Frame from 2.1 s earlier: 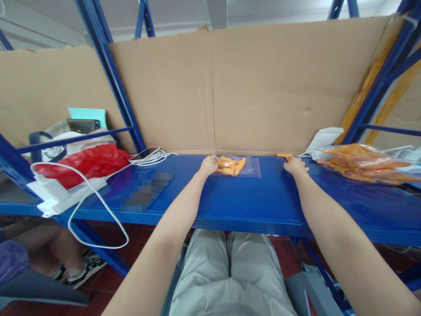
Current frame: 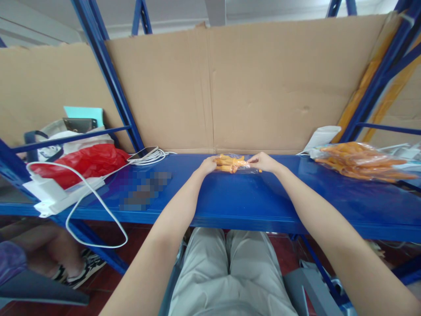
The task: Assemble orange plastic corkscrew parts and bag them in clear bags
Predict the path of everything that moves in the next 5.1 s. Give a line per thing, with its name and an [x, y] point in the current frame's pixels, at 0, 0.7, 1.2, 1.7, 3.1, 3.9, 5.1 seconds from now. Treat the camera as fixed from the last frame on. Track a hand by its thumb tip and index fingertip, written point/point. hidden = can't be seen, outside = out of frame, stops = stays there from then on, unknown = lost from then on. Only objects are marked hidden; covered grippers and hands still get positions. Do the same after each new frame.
clear plastic bag with colorful header: [234, 164] [235, 164] [236, 165] [235, 165] [232, 167] [232, 166] [233, 178]
left hand: [218, 163]/[221, 159] [219, 163]/[225, 159] [227, 158]/[226, 161] [227, 159]/[226, 160] [232, 158]/[234, 158] [214, 159]/[214, 156] [221, 162]/[222, 169]
right hand: [245, 166]/[244, 167] [246, 165]/[244, 166] [245, 165]/[240, 160] [248, 161]/[248, 155] [235, 169]/[235, 167] [238, 154]/[240, 165] [242, 160]/[247, 166]

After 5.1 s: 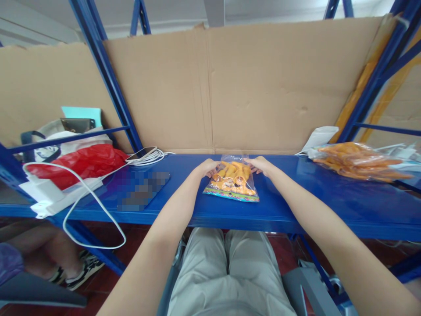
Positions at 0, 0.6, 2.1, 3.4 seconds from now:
left hand: [220, 162]/[221, 169] [223, 160]/[222, 164] [218, 168]/[221, 165] [236, 171]/[240, 165]
right hand: [241, 160]/[246, 166] [246, 161]/[246, 159] [247, 168]/[247, 165] [246, 162]/[245, 162]

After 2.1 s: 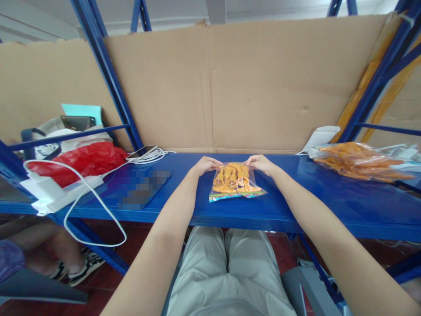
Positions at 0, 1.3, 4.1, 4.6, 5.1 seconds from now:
clear plastic bag with colorful header: [235, 180] [237, 182] [352, 146] [360, 146] [360, 146]
left hand: [219, 168]/[221, 164] [237, 170]/[241, 165] [232, 156]/[231, 164] [226, 166]/[225, 161] [223, 168]/[222, 164]
right hand: [247, 167]/[247, 165] [247, 162]/[246, 161] [383, 137]/[389, 132] [300, 140]/[297, 133] [267, 166]/[261, 165]

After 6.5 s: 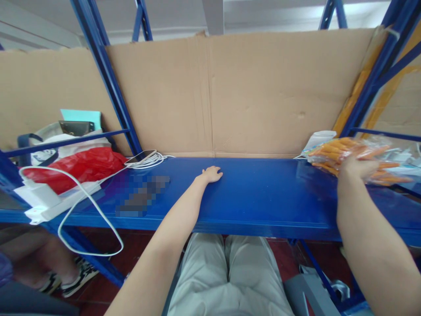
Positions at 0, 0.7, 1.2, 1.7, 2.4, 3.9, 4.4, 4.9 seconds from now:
clear plastic bag with colorful header: [349, 151] [304, 159] [250, 160] [240, 160] [238, 161] [256, 134] [220, 140] [211, 170]
left hand: [222, 173]/[220, 168] [222, 173]/[221, 168] [237, 159]/[239, 167] [226, 155]/[233, 159] [229, 160]/[231, 162] [238, 128]/[241, 129] [201, 143]/[201, 143] [205, 160]/[205, 155]
right hand: [358, 153]/[359, 152] [323, 150]/[328, 147] [264, 143]/[269, 142] [254, 153]/[248, 152] [252, 153]/[249, 158] [270, 108]/[268, 113] [237, 151]/[238, 153] [258, 166]/[251, 166]

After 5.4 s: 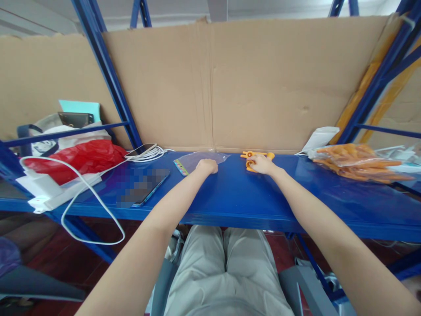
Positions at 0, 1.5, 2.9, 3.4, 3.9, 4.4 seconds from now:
clear plastic bag with colorful header: [197, 162] [185, 159] stops
orange corkscrew T-handle: hidden [254, 139] [227, 151] [226, 152] stops
orange corkscrew sleeve: hidden [270, 142] [241, 151] [239, 153] [238, 154] [240, 156]
left hand: [219, 168]/[217, 167] [225, 155]/[225, 140] [219, 152]/[220, 134] [218, 151]/[221, 136] [218, 153]/[220, 139] [216, 156]/[219, 142]

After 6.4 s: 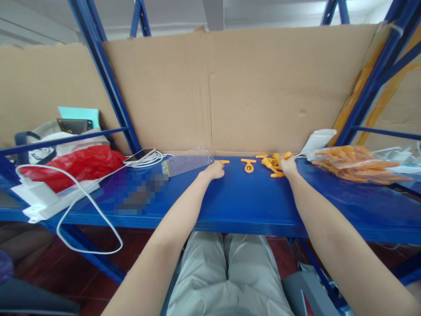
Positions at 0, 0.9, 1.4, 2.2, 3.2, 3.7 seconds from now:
orange corkscrew sleeve: [286, 156] [276, 158] stops
orange plastic corkscrew: [249, 165] [249, 165] [241, 164] [237, 150] [230, 153] [231, 156]
left hand: [220, 170]/[224, 170] [226, 169]/[225, 166] [224, 167]/[225, 168] [224, 159]/[224, 145] [220, 157]/[221, 151] [221, 158]/[223, 153]
right hand: [279, 156]/[283, 155] [269, 162]/[277, 157] [237, 164]/[241, 163] [245, 154]/[240, 146] [237, 156]/[239, 148] [240, 158]/[241, 152]

